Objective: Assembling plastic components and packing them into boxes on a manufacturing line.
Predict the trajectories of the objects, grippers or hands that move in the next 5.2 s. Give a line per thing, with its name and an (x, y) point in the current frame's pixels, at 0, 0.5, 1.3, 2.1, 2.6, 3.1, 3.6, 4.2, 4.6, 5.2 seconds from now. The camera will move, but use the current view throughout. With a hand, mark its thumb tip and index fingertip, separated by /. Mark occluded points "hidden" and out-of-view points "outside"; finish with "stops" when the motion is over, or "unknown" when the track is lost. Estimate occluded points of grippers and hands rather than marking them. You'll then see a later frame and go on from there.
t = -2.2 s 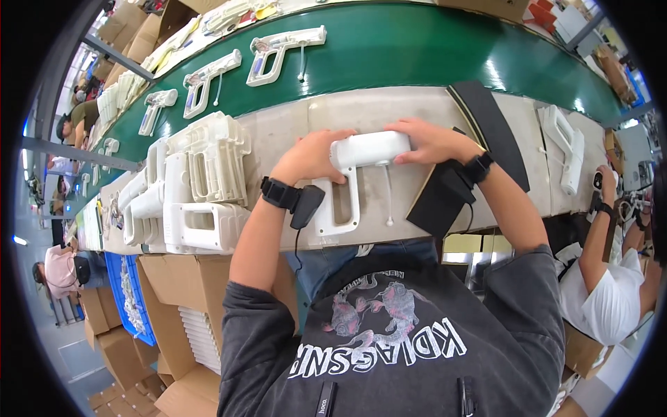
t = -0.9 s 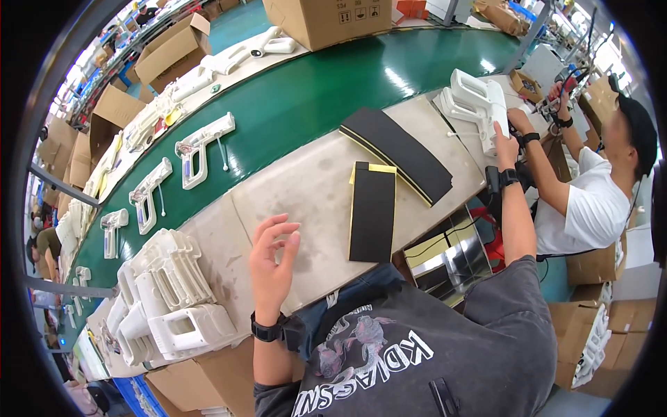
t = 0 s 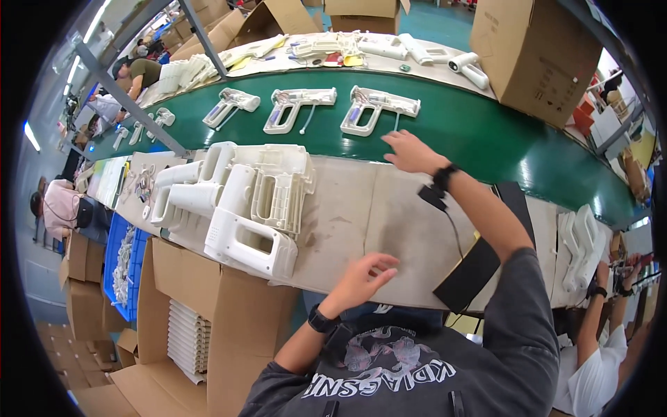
white toy gun body with motor and wires: (373, 103) (380, 101) (389, 219) stops
short black foam sheet with yellow backing: (467, 275) (459, 267) (363, 328) (355, 303) (367, 313) (358, 307) (363, 301) (362, 302) (363, 302) (349, 297)
small black foam pad: hidden hidden hidden hidden (370, 292) (390, 211) stops
left hand: (392, 271)/(394, 262) (454, 277)/(444, 245) (340, 349)/(348, 333) (363, 323)/(364, 298) (364, 336)/(365, 317) (357, 322)/(361, 300) (364, 317)/(367, 294) (361, 315)/(364, 294) (363, 314)/(366, 292) (351, 306)/(349, 287)
right hand: (389, 157)/(386, 141) (382, 138)/(379, 129) (377, 271)/(377, 264) (385, 303)/(375, 284) (378, 289)/(369, 278) (392, 216)/(391, 205) outside (557, 400)/outside (570, 382)/(540, 400) (371, 295)/(364, 279)

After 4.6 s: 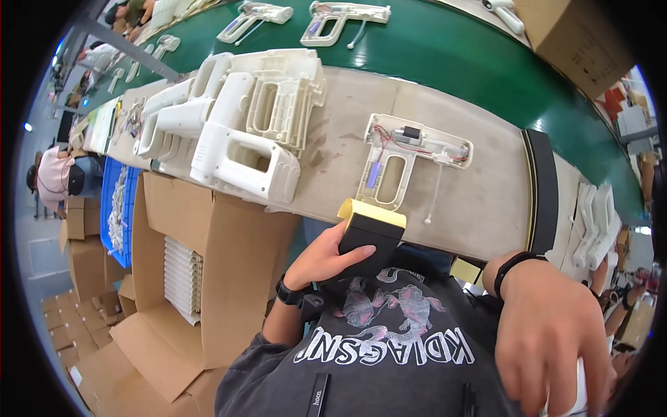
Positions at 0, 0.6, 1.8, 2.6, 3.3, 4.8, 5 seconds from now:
white toy gun body with motor and wires: (404, 144) (404, 144) (404, 144) (404, 144) (404, 144) (410, 150) (409, 162)
white toy gun cover shell: (226, 136) (226, 136) (226, 136) (207, 136) (409, 145) (407, 141) (407, 156)
short black foam sheet with yellow backing: (370, 236) (357, 229) (384, 240) (479, 215) stops
left hand: (371, 250)/(374, 225) (358, 240)/(355, 218) (377, 274)/(381, 241) (212, 158)/(186, 121) (389, 153)/(413, 117) (387, 164)/(402, 120) (385, 191)/(399, 144)
right hand: (609, 372)/(577, 388) (381, 229)/(374, 208) (400, 253)/(378, 208) (504, 191)/(504, 163) (458, 166)/(459, 132) (454, 162)/(440, 126) (455, 176)/(437, 139)

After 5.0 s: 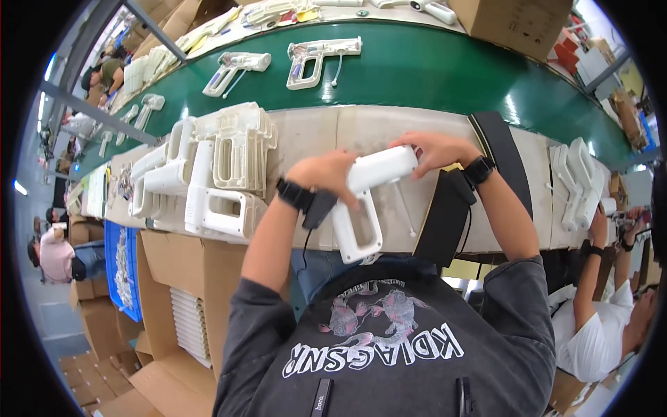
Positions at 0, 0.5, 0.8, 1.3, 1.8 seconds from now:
white toy gun body with motor and wires: (370, 177) (405, 227) (436, 201) (548, 177) (550, 171)
white toy gun cover shell: (366, 172) (404, 219) (441, 195) (553, 175) (555, 169)
left hand: (350, 209)/(357, 163) (384, 256)/(388, 202) (373, 219)/(370, 176) (359, 226)/(361, 204) (375, 241)/(380, 220)
right hand: (415, 180)/(392, 149) (428, 226)/(430, 185) (494, 198)/(498, 171) (566, 209)/(557, 206) (566, 199)/(559, 200)

